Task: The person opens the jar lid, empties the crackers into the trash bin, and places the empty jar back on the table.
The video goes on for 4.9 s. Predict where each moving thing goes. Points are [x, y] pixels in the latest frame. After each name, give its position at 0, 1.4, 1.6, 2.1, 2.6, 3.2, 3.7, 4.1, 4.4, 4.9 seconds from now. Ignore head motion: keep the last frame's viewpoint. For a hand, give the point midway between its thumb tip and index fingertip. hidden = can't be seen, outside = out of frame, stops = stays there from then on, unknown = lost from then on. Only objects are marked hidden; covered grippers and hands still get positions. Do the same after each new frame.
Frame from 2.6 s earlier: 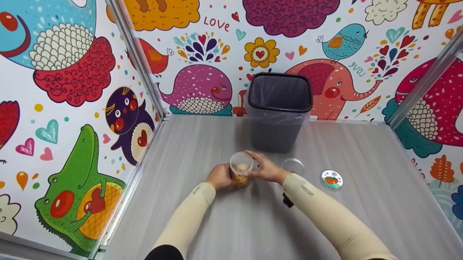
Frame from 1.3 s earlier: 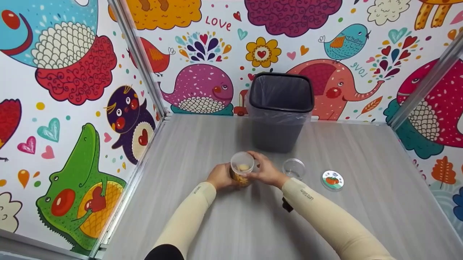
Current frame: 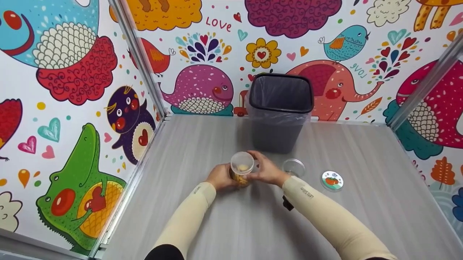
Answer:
clear round jar lid: [242, 162] [242, 161] [242, 160] [249, 161] [259, 170] [268, 188] [271, 195] [271, 201] stops
right hand: [245, 167] [244, 167] [244, 166] [249, 166] [260, 176] [269, 194] [273, 200] [273, 205] [274, 207] [275, 208]

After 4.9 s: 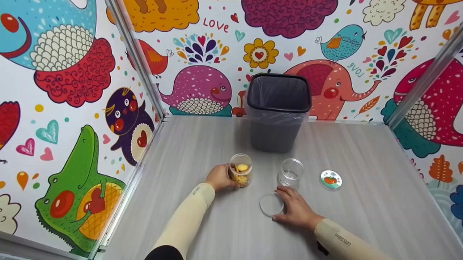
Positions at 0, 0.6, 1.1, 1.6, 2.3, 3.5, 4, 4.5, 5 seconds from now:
right hand: [274, 208] [274, 208] [274, 208] [274, 208] [291, 166] [302, 107] stops

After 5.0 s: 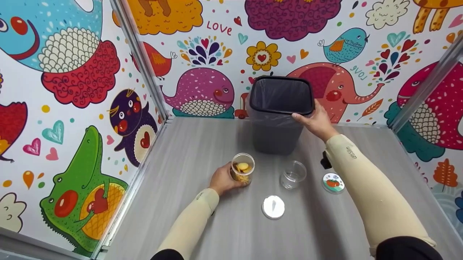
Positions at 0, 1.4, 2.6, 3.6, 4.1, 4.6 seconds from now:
clear plastic jar: [242, 169] [241, 105] [255, 89] [258, 86] stops
yellow crackers: [242, 172] [235, 109] [253, 95] hidden hidden hidden
left hand: [242, 178] [234, 114] [246, 87] [262, 82] [259, 82] [251, 78]

